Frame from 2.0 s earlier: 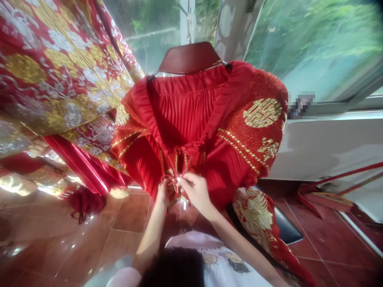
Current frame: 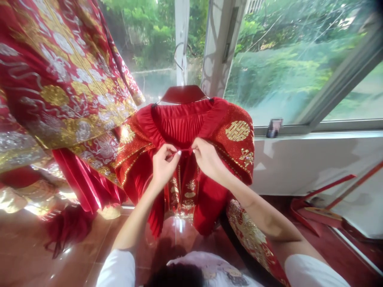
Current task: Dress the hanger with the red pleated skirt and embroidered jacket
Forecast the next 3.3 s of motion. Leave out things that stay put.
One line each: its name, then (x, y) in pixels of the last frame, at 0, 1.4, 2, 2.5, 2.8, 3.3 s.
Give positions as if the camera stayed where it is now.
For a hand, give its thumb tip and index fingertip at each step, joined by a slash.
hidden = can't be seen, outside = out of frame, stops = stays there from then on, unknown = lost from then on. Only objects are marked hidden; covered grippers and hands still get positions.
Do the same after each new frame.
left hand: (180, 152)/(176, 153) (182, 134)/(182, 137) (167, 137)/(167, 140) (167, 128)/(164, 130) (152, 112)/(153, 108) (149, 108)/(150, 105)
right hand: (199, 151)/(192, 153) (189, 132)/(179, 117) (199, 131)/(193, 117) (201, 128)/(196, 120) (228, 112)/(226, 102) (224, 98)/(228, 107)

